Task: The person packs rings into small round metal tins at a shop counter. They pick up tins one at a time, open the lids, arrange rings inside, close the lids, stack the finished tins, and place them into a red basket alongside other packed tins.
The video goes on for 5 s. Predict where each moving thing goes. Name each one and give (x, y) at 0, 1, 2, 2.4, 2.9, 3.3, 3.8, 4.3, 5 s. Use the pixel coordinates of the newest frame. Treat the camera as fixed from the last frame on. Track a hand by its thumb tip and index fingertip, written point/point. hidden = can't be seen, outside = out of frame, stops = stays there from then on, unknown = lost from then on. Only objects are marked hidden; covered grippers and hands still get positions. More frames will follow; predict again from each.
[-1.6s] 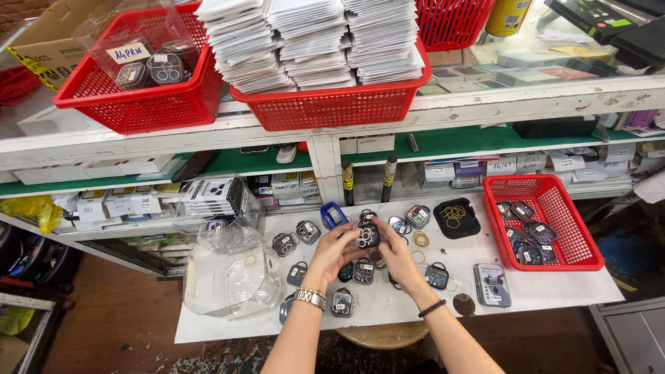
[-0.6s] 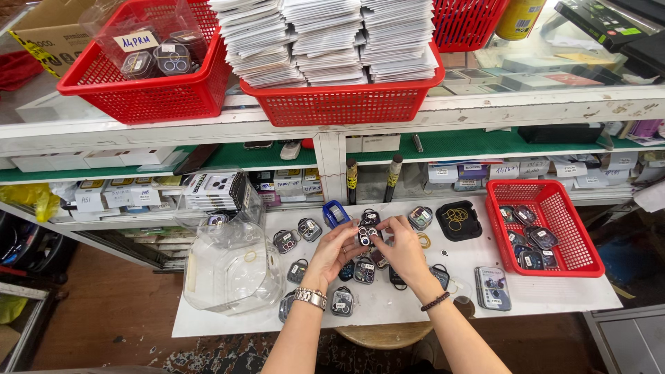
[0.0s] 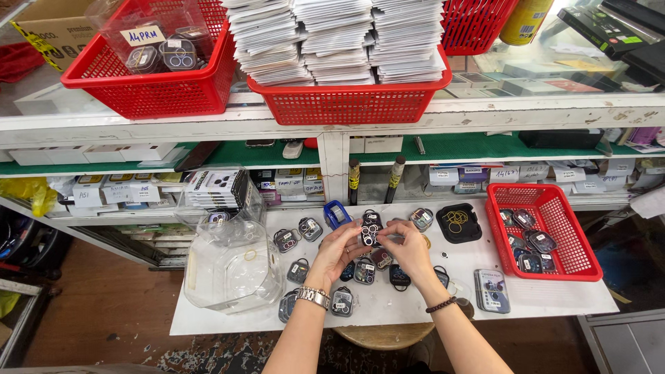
small tin with silver lens rings: (371, 234) (375, 235) (373, 234) (373, 232) (375, 233) (375, 231) (354, 236) stops
left hand: (358, 229)/(363, 222) (360, 228)/(366, 222) (359, 227)/(366, 221) (358, 226)/(365, 220) (359, 226)/(366, 220) (357, 225)/(365, 219) (364, 240)/(348, 228) (362, 254)/(348, 226) (346, 234)/(350, 234)
right hand: (380, 239)/(381, 233) (385, 229)/(387, 224) (378, 239)/(386, 214) (380, 235)/(387, 224) (382, 231)/(385, 227) (393, 226)/(389, 221) (369, 245)/(362, 236) stops

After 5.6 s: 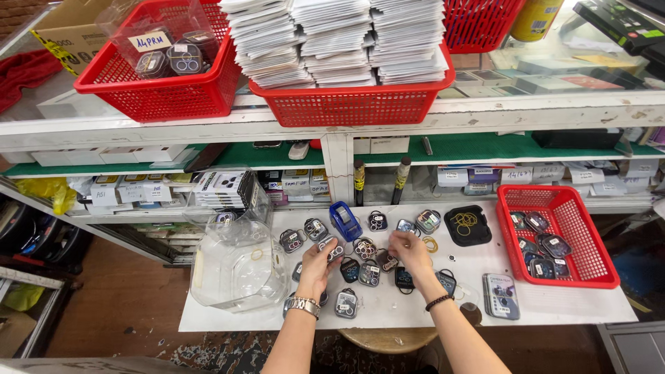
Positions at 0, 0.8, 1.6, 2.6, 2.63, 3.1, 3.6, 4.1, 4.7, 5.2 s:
small tin with silver lens rings: (330, 248) (343, 230) (341, 231) (356, 236) (356, 236) (347, 232) (344, 225) (355, 233) (313, 240) (314, 248)
left hand: (337, 235)/(337, 237) (345, 212)/(347, 214) (344, 213)/(346, 214) (359, 223)/(366, 225) (361, 225)/(366, 226) (355, 220)/(357, 222) (354, 218)/(350, 222) (365, 222)/(347, 219) (323, 228)/(317, 232) (320, 237)/(315, 239)
right hand: (388, 236)/(386, 232) (355, 229)/(356, 237) (358, 242)/(363, 242) (368, 239)/(374, 234) (369, 239)/(374, 234) (376, 225)/(378, 218) (371, 232)/(374, 211) (375, 232)/(367, 224) (380, 243)/(381, 237) (375, 238)/(378, 238)

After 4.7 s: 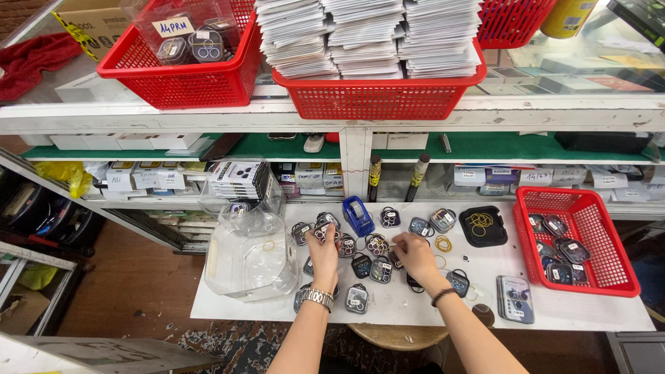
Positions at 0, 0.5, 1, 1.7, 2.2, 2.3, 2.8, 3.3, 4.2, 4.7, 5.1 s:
small tin with silver lens rings: (323, 234) (323, 242) (337, 245) (360, 236) (372, 235) (377, 238) (397, 235) (377, 246) (353, 243) stops
small dark tin with pale lens rings: (376, 244) (376, 244) (375, 246) (360, 235) (370, 235) (373, 237) (395, 235) (375, 245) (349, 241) (347, 243) hidden
left hand: (334, 222)/(327, 226) (330, 231)/(325, 232) (341, 238)/(335, 230) (353, 227)/(354, 223) (356, 233)/(335, 231) (364, 244)/(330, 233) (337, 229)/(342, 240) (357, 246)/(336, 238) (357, 251)/(345, 234) (348, 252)/(345, 229) (352, 238)/(356, 236)
right hand: (390, 240)/(391, 234) (385, 235)/(388, 235) (371, 254)/(387, 241) (364, 232)/(368, 226) (371, 235)/(375, 225) (376, 238)/(378, 229) (400, 236)/(398, 231) (378, 247)/(379, 241) (353, 251)/(355, 226) (353, 253)/(352, 233) (380, 226)/(382, 213)

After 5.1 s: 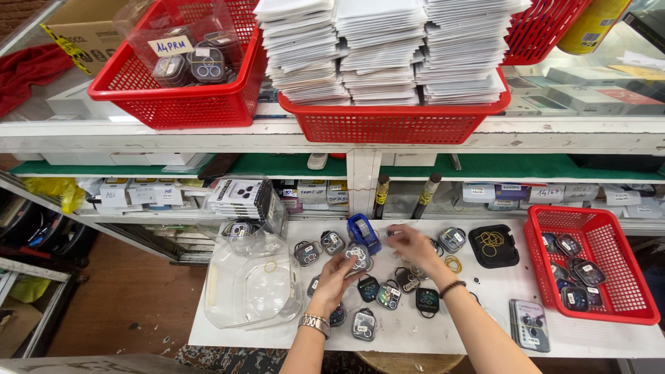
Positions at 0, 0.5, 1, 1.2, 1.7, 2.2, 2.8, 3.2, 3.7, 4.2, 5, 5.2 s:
small tin with silver lens rings: (357, 258) (352, 256) (361, 255) (360, 257) (367, 245) (369, 246) (377, 266) (349, 265) (348, 260) hidden hidden hidden
small black tin with lens rings and white label: (398, 234) (398, 233) (374, 242) (362, 246) (378, 248) (372, 245) (384, 254) (387, 236) (384, 243) (384, 259) (359, 234) (363, 233)
left hand: (356, 253)/(359, 250) (349, 251)/(357, 249) (351, 237)/(365, 237) (354, 245)/(360, 235) (372, 265)/(352, 226) (377, 257)/(360, 222) (379, 261)/(381, 249) (363, 264)/(355, 249) (352, 247)/(335, 246) (383, 253)/(382, 250) (355, 242)/(351, 241) (358, 241)/(353, 241)
right hand: (385, 240)/(386, 226) (393, 243)/(399, 218) (370, 269)/(363, 236) (365, 255)/(366, 229) (381, 249)/(369, 232) (380, 244)/(366, 237) (375, 239)/(374, 240) (388, 219)/(384, 218) (387, 225)/(383, 225) (381, 233)/(376, 233) (402, 237)/(405, 234) (398, 227)/(399, 221)

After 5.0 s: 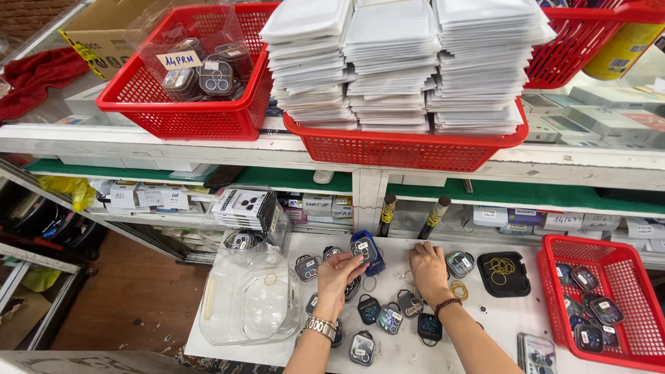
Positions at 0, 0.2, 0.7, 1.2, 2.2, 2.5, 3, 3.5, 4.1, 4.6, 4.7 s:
small black tin with lens rings and white label: (364, 249) (367, 248) (387, 246) (390, 251) (348, 253) (354, 255) (355, 245) (352, 248) (362, 254) (357, 251) (358, 250)
left hand: (360, 256)/(355, 254) (363, 255)/(357, 255) (367, 257)/(370, 259) (377, 264)/(383, 264) (341, 246)/(352, 247) (349, 251)/(355, 244) (356, 248)/(358, 242) (354, 238)/(356, 236) (373, 237)/(373, 242) (363, 230)/(365, 236) (364, 230)/(366, 236)
right hand: (408, 253)/(411, 250) (405, 243)/(406, 237) (401, 252)/(397, 244) (400, 256)/(400, 239) (368, 247)/(373, 251) (370, 247)/(382, 235) (366, 256)/(368, 247) (373, 239)/(368, 237) (367, 244)/(376, 250) (379, 268)/(384, 269) (378, 267)/(384, 266)

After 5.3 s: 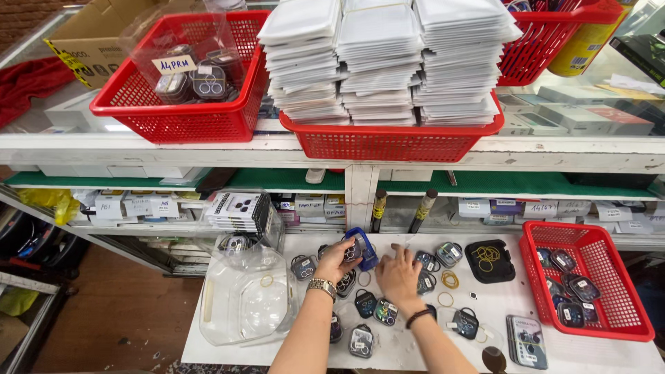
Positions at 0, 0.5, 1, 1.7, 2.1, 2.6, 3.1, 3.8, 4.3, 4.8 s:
small tin with silver lens rings: (346, 282) (346, 282) (346, 282) (346, 282) (346, 282) (343, 276) (345, 275) (368, 259) (370, 262) (337, 275)
small black tin with lens rings and white label: (353, 249) (363, 250) (362, 249) (364, 245) (340, 236) (343, 253) (346, 268) (378, 254) (376, 257) (337, 270)
left hand: (357, 232)/(358, 236) (369, 241)/(370, 237) (373, 244)/(371, 240) (362, 238)/(373, 237) (343, 228)/(341, 217) (331, 239)/(331, 248) (354, 270)/(344, 271) (349, 259)/(353, 249) (356, 256)/(357, 240) (344, 283)/(332, 255)
right hand: (375, 264)/(380, 263) (376, 260)/(386, 261) (375, 257)/(383, 258) (374, 238)/(363, 236) (357, 239)/(356, 226) (344, 261)/(351, 255) (344, 273)/(344, 272) (390, 261)/(376, 252) (383, 261)/(372, 247) (342, 280)/(343, 250)

